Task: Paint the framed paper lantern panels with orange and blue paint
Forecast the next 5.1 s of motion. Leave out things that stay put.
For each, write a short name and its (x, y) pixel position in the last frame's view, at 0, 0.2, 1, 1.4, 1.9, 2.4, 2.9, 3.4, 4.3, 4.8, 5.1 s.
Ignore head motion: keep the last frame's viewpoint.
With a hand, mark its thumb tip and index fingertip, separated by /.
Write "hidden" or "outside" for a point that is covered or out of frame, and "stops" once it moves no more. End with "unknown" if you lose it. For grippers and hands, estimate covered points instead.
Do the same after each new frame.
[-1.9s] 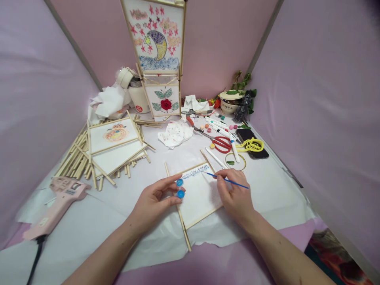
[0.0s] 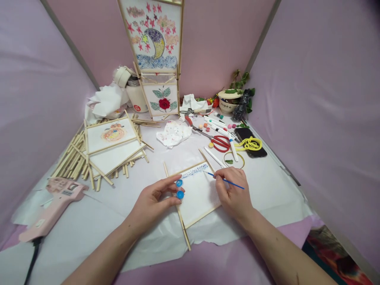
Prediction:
thin blue paintbrush: (224, 180) (227, 177) (224, 180) (220, 182) (220, 178) (214, 180) (208, 184) (217, 203) (216, 196) (218, 186) (213, 184)
right hand: (219, 178)/(215, 180) (222, 174)/(218, 176) (218, 178)/(214, 179) (214, 180)/(209, 180) (215, 176)/(210, 176) (209, 179)/(205, 180) (203, 183)/(199, 184) (209, 199)/(201, 199) (209, 194)/(201, 194) (212, 184)/(206, 184) (207, 183)/(202, 184)

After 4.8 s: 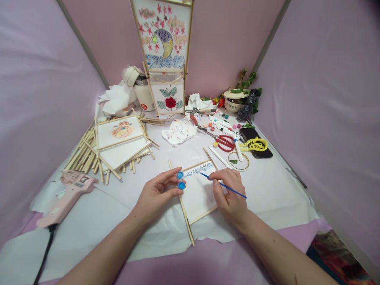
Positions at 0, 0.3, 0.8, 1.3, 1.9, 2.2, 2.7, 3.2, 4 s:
thin blue paintbrush: (222, 184) (217, 182) (214, 183) (209, 186) (211, 179) (208, 180) (200, 186) (201, 187) (197, 189)
small blue paint pot with hinged lid: (180, 180) (180, 180) (181, 180) (180, 180) (171, 173) stops
left hand: (183, 190)/(182, 169) (183, 189)/(181, 169) (183, 190)/(181, 169) (183, 189)/(181, 168) (175, 180)/(171, 161) stops
right hand: (216, 182)/(210, 182) (212, 180)/(207, 181) (209, 181)/(204, 182) (204, 183)/(200, 185) (206, 175)/(203, 180) (204, 177)/(200, 181) (195, 184)/(191, 188) (196, 184)/(191, 187) (192, 187)/(188, 190)

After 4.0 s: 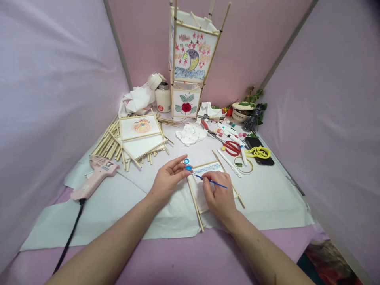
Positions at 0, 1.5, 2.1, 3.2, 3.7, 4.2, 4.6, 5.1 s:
thin blue paintbrush: (210, 180) (222, 188) (228, 183) (217, 181) (211, 183) (213, 184) stops
small blue paint pot with hinged lid: (188, 165) (192, 169) (196, 175) (186, 163) stops
left hand: (192, 171)/(188, 156) (195, 177)/(193, 160) (197, 184)/(198, 165) (190, 170)/(185, 154) stops
right hand: (206, 179)/(202, 181) (216, 184)/(210, 181) (223, 180)/(216, 179) (214, 180)/(208, 181) (208, 182)/(203, 183) (208, 181)/(204, 183) (212, 179)/(208, 180) (211, 180)/(207, 182)

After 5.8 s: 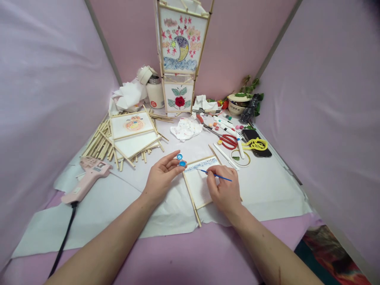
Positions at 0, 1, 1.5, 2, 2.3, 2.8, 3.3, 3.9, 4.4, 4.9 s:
thin blue paintbrush: (215, 175) (216, 175) (220, 172) (227, 186) (221, 182) (222, 180) (222, 180) (214, 179) (211, 179) (215, 178)
small blue paint pot with hinged lid: (181, 161) (181, 161) (182, 161) (185, 164) (189, 168) (191, 170) (191, 171) (181, 160) stops
left hand: (185, 167)/(180, 151) (186, 167)/(180, 152) (186, 167)/(181, 152) (189, 172)/(185, 154) (193, 177)/(191, 158) (195, 180)/(193, 160) (194, 180)/(193, 161) (187, 167)/(181, 151) stops
right hand: (210, 173)/(207, 175) (212, 172)/(209, 174) (215, 170)/(212, 172) (219, 181)/(212, 177) (215, 179)/(208, 176) (216, 177)/(208, 177) (216, 177)/(210, 176) (209, 176)/(204, 178) (206, 177)/(202, 179) (209, 176)/(206, 177)

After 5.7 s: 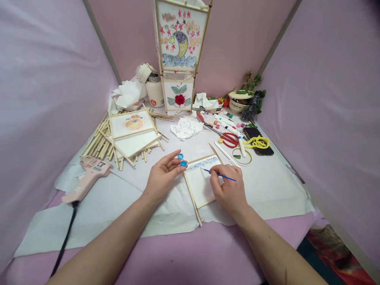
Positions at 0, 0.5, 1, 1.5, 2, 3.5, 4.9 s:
thin blue paintbrush: (218, 174) (225, 181) (220, 181) (224, 180) (229, 171) (230, 169) (224, 171)
small blue paint pot with hinged lid: (182, 160) (189, 167) (191, 169) stops
left hand: (187, 167)/(182, 151) (193, 175)/(190, 157) (194, 178)/(193, 160) stops
right hand: (215, 171)/(211, 173) (219, 178)/(212, 175) (214, 179)/(208, 177) (218, 177)/(211, 177) (224, 169)/(220, 170) (225, 167)/(222, 169) (220, 169)/(216, 171)

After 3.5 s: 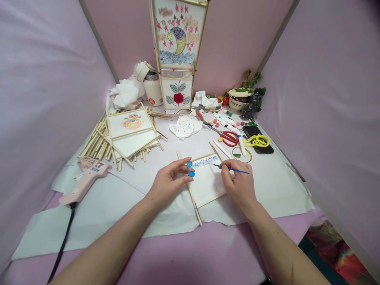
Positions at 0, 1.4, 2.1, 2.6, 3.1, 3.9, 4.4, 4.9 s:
thin blue paintbrush: (230, 169) (224, 170) (219, 174) (225, 183) (225, 179) (228, 174) (223, 173) (222, 172)
right hand: (225, 167)/(221, 169) (220, 169)/(215, 171) (216, 172)/(212, 173) (218, 180)/(211, 178) (220, 177)/(213, 177) (222, 171)/(217, 173) (218, 171)/(214, 173) (218, 170)/(214, 172)

